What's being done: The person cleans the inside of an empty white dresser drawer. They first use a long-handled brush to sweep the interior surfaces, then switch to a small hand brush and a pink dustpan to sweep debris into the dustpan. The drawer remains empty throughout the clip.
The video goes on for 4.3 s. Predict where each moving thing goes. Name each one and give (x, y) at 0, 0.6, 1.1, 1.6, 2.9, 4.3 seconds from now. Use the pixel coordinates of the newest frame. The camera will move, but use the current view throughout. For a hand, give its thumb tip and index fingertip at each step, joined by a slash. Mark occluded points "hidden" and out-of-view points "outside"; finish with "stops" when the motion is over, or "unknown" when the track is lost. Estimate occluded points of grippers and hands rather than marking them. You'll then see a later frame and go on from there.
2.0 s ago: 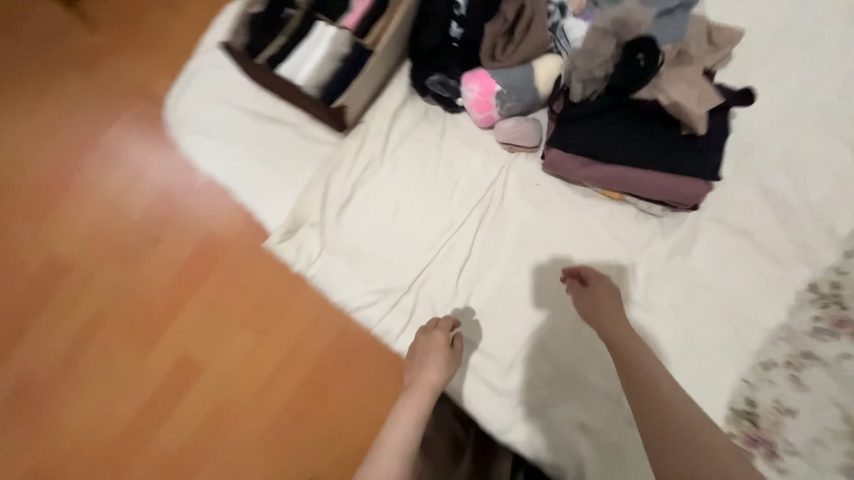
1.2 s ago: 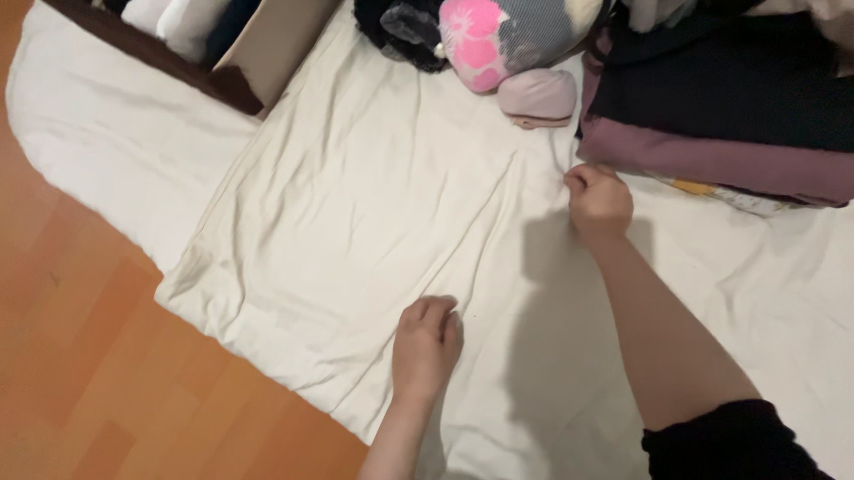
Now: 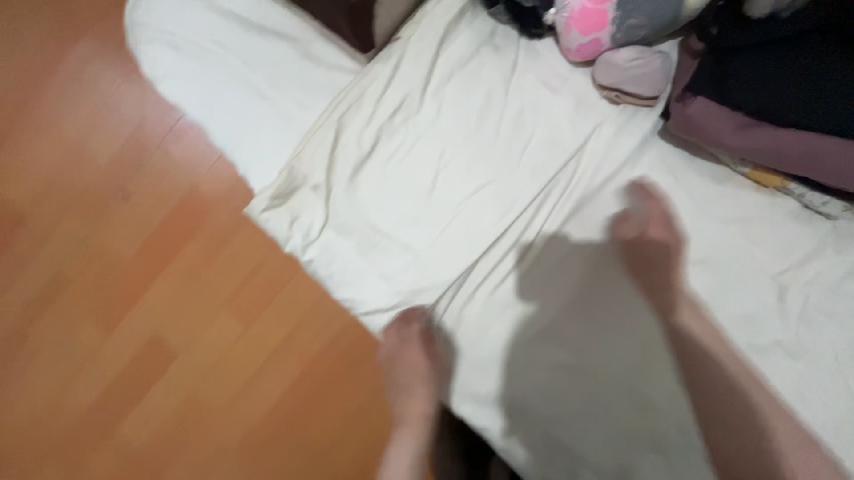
left hand: (430, 334)/(424, 316) (581, 224)/(581, 189) (279, 383)/(245, 391) outside outside outside
right hand: (623, 211)/(628, 188) (528, 296)/(531, 273) (431, 391)/(428, 379) outside outside outside

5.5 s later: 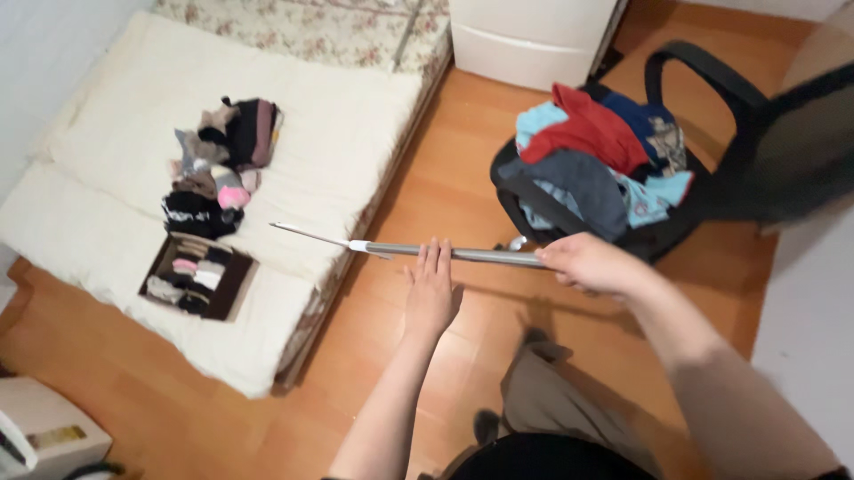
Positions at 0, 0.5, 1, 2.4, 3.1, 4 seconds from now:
long-handled squeegee brush with white head: (414, 251) (424, 88) outside outside outside outside
left hand: (459, 289)/(444, 246) (425, 99)/(420, 93) outside outside outside outside
right hand: (538, 256)/(540, 272) (448, 136)/(451, 105) outside outside outside outside

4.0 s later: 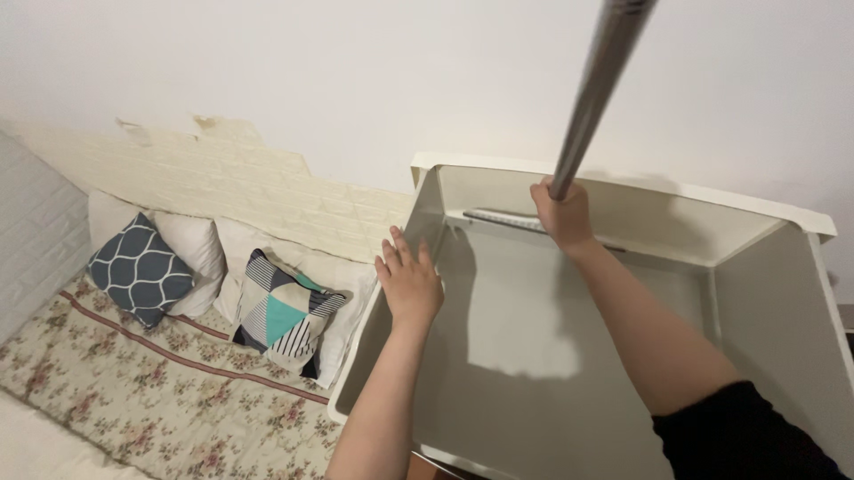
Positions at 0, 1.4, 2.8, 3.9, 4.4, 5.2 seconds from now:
long-handled squeegee brush with white head: (563, 180) (634, 197) (686, 201) (688, 180) (661, 212) (639, 203)
left hand: (432, 275)/(419, 241) (483, 287)/(481, 263) (552, 305)/(545, 273) (549, 302)/(538, 274) (545, 301)/(533, 268) (482, 311)/(474, 296)
right hand: (537, 189)/(546, 211) (600, 203)/(604, 218) (641, 213)/(645, 228) (659, 199)/(671, 204) (639, 235)/(641, 237) (622, 217)/(630, 217)

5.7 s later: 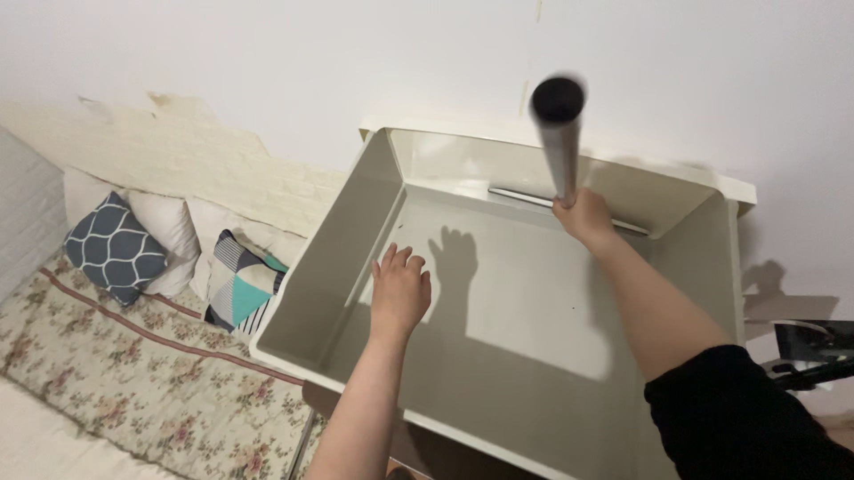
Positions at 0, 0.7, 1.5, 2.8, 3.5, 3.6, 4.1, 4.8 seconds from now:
long-handled squeegee brush with white head: (566, 187) (537, 177) (473, 186) (441, 241) (457, 234) (468, 243) (554, 266) (525, 230)
left hand: (423, 276)/(420, 262) (417, 275)/(412, 266) (335, 279)/(330, 271) (340, 295)/(300, 249) (327, 297)/(300, 256) (327, 290)/(301, 250) (333, 281)/(310, 245) (361, 288)/(321, 251)
right hand: (557, 200)/(565, 206) (520, 196)/(523, 196) (449, 213)/(444, 205) (405, 255)/(401, 253) (418, 256)/(416, 257) (432, 260)/(430, 261) (517, 280)/(514, 281) (499, 249)/(494, 246)

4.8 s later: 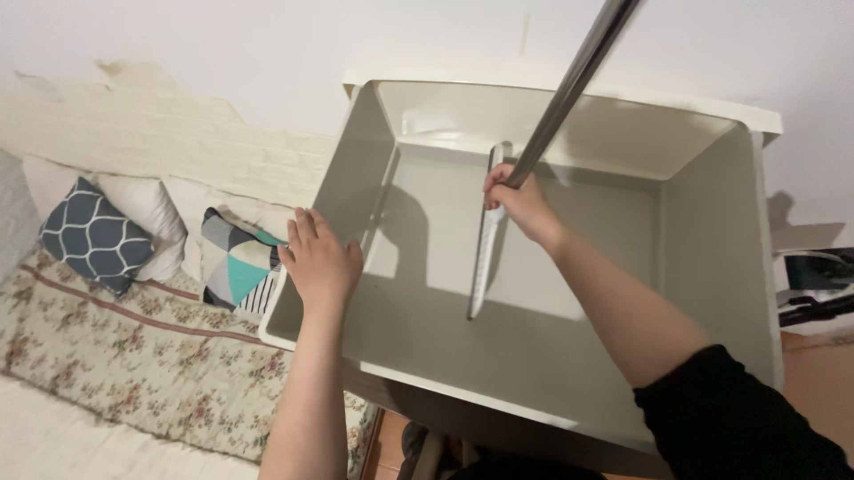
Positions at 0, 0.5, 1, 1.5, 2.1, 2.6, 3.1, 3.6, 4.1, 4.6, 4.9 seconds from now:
long-handled squeegee brush with white head: (522, 171) (426, 186) (412, 211) (416, 213) (437, 228) (449, 244) (441, 209) (436, 230) (539, 236) (539, 208) (473, 205)
left hand: (354, 244)/(307, 209) (327, 254)/(286, 220) (315, 253)/(275, 216) (322, 253)/(279, 214) (319, 263)/(286, 217) (304, 254)/(282, 217) (303, 262)/(275, 222) (306, 261)/(283, 222) (316, 252)/(292, 216) (345, 261)/(303, 225) (437, 295)/(411, 265)
right hand: (495, 194)/(490, 190) (389, 207)/(385, 205) (374, 222)/(372, 219) (376, 224)/(374, 221) (397, 238)/(395, 235) (411, 252)/(407, 252) (405, 224)/(404, 220) (397, 242)/(395, 240) (504, 254)/(500, 254) (515, 236)/(514, 235) (455, 233)/(451, 235)

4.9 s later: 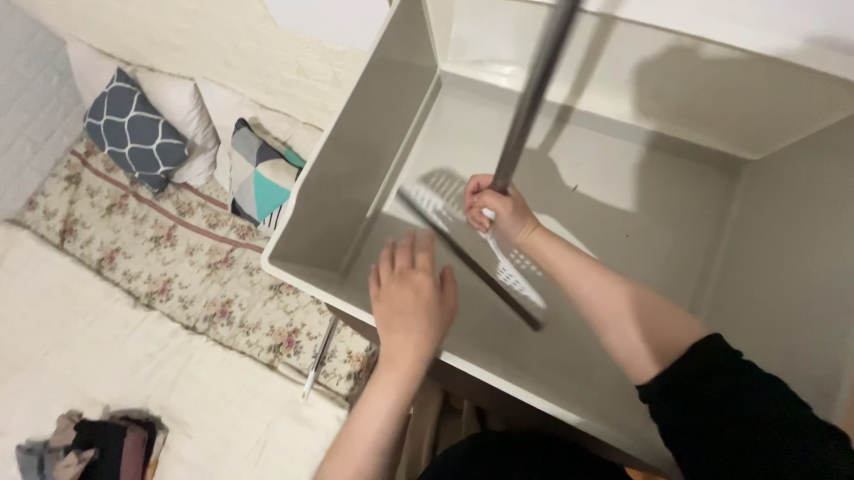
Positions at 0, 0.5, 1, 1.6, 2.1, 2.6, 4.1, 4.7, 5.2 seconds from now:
long-handled squeegee brush with white head: (504, 173) (510, 250) (539, 232) (616, 136) (605, 128) (518, 193) (657, 108) (700, 187) (701, 263)
left hand: (445, 271)/(422, 233) (442, 272)/(431, 251) (482, 291)/(467, 282) (475, 303)/(458, 288) (484, 277)/(468, 260) (442, 218)/(431, 204) (510, 164)/(506, 147) (573, 220)/(604, 167) (647, 330)/(668, 316)
right hand: (478, 203)/(474, 204) (487, 282)/(492, 285) (517, 252)/(522, 256) (581, 156)/(592, 163) (585, 142)/(588, 151) (496, 217)/(503, 219) (624, 128)/(632, 138) (684, 188)/(682, 197) (667, 273)/(673, 283)

